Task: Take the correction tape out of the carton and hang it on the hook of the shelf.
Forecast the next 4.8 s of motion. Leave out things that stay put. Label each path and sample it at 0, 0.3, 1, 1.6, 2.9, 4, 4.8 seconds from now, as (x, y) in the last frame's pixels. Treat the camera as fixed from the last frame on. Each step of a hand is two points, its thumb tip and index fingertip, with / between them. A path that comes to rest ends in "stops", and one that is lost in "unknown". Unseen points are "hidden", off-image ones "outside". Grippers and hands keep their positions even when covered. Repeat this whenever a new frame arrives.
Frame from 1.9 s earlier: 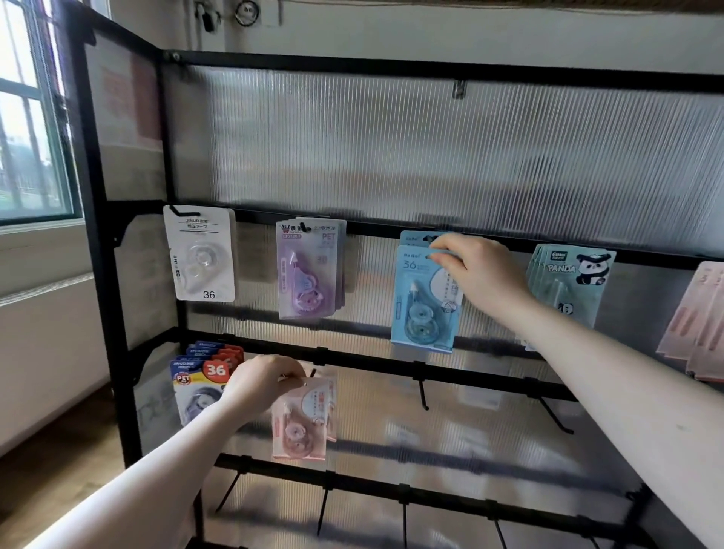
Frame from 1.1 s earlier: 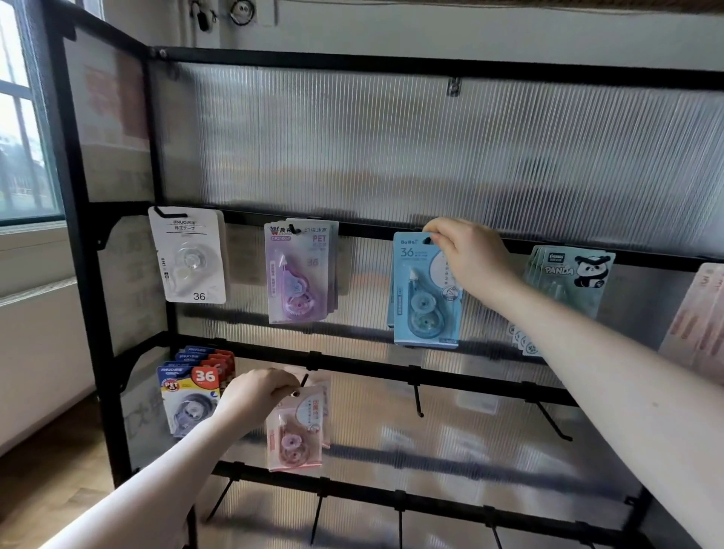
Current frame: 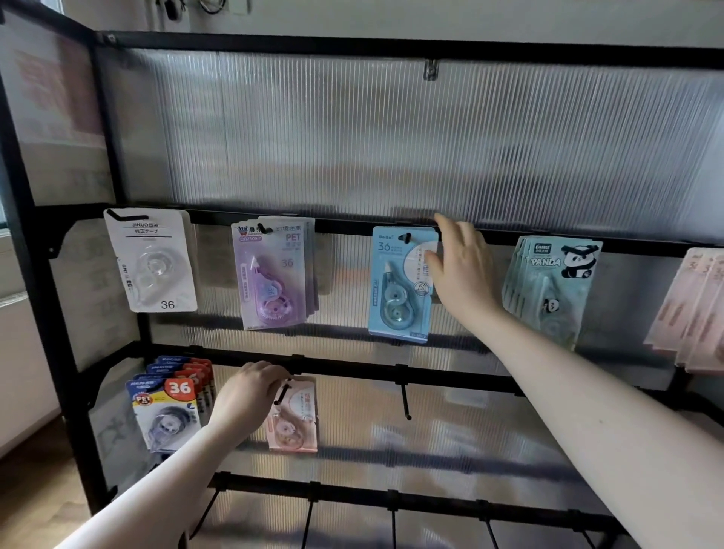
left hand: (280, 377)/(287, 374) (275, 385)/(282, 372) (291, 482)/(286, 435) outside outside outside outside
right hand: (428, 250)/(439, 213) (445, 286)/(463, 247) (447, 425)/(452, 393) outside outside outside outside

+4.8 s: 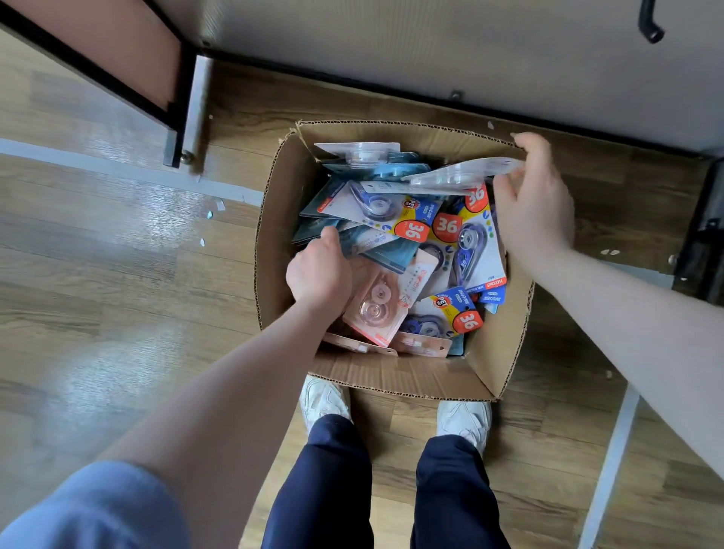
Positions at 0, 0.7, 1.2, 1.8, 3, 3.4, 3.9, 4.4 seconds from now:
white correction tape pack: (466, 172) (488, 201) (512, 214) (546, 195) hidden hidden hidden hidden
blue-yellow correction tape pack with red 36: (337, 263) (313, 261) (335, 275) (311, 268) hidden hidden hidden hidden
left hand: (327, 245)/(327, 235) (299, 248)/(304, 256) (313, 243)/(315, 258) (276, 239)/(281, 254) unknown
right hand: (505, 169)/(517, 135) (514, 212)/(544, 191) (584, 198)/(592, 144) (594, 184)/(570, 208) unknown

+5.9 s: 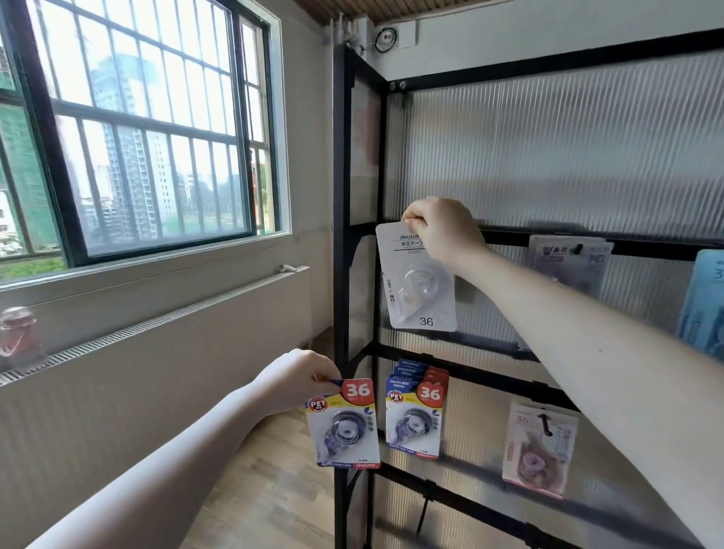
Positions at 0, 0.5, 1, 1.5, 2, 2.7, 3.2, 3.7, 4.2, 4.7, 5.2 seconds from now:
blue-yellow correction tape pack with red 36: (343, 423) (360, 427) (383, 424) (391, 426) (409, 435) (526, 484) outside outside outside (721, 494) outside
left hand: (338, 386)/(340, 386) (355, 395)/(355, 395) (380, 393)/(379, 392) (391, 397)/(392, 393) (406, 399)/(405, 397) (519, 434)/(519, 434) outside outside outside (718, 447)/(714, 435) (684, 495)/(677, 447)
right hand: (413, 215)/(407, 224) (413, 209)/(407, 216) (415, 215)/(408, 221) (437, 227)/(425, 232) (456, 243)/(453, 228) (650, 371)/(636, 348) outside outside outside outside outside

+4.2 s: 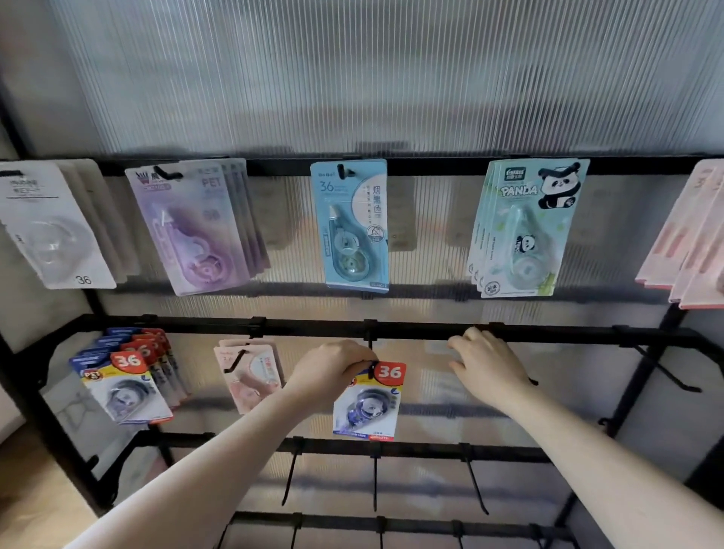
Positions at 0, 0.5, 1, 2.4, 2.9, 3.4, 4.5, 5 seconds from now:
blue-yellow correction tape pack with red 36: (369, 401) (372, 374) stops
left hand: (369, 356)/(376, 352) (370, 338)/(376, 327) (325, 389)/(329, 350) outside outside outside outside outside
right hand: (450, 353)/(447, 341) (463, 370)/(455, 352) (443, 402)/(437, 377) outside outside outside outside outside

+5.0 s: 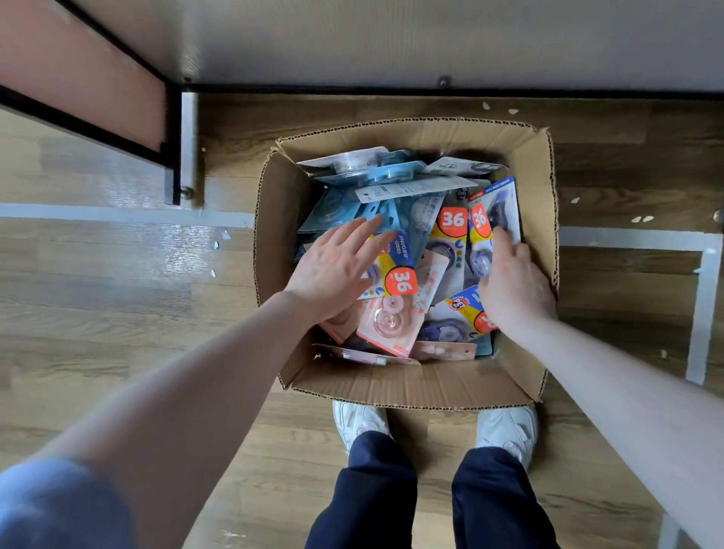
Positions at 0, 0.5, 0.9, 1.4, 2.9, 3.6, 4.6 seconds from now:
blue-yellow correction tape pack with red 36: (364, 272) (355, 295) (362, 301) (357, 310) hidden hidden hidden
blue-yellow correction tape pack with red 36: (489, 247) (492, 262) (495, 266) (499, 271) hidden hidden hidden
left hand: (371, 280)/(388, 233) (386, 266)/(396, 233) (373, 288)/(402, 266) (376, 299)/(375, 284) unknown
right hand: (493, 271)/(500, 226) (493, 239)/(483, 192) (497, 239)/(481, 218) (507, 236)/(498, 230) unknown

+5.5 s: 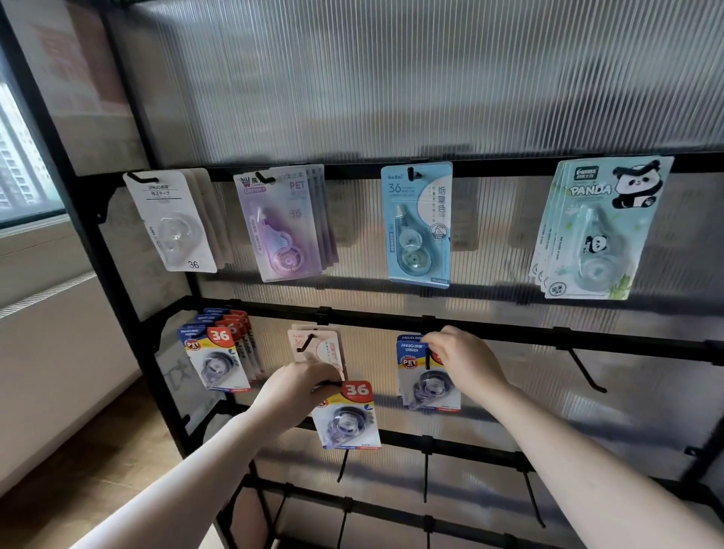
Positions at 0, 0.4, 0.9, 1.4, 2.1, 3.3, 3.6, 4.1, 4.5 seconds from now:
blue-yellow correction tape pack with red 36: (345, 414) (368, 407) (430, 403) (425, 403) (429, 385) (428, 383) (428, 383) hidden hidden
blue-yellow correction tape pack with red 36: (429, 375) (428, 375) (435, 351) (435, 351) (435, 351) (435, 351) (435, 351) hidden hidden
left hand: (342, 385)/(342, 382) (365, 373)/(365, 369) (429, 365)/(430, 358) (424, 363)/(429, 356) (422, 358)/(429, 343) (370, 435)/(366, 403) (338, 505)/(335, 472) outside outside
right hand: (429, 340)/(420, 331) (453, 344)/(444, 332) (506, 356)/(498, 347) (514, 370)/(507, 361) (512, 381)/(502, 369) (478, 444)/(477, 419) (454, 500)/(453, 471) outside outside

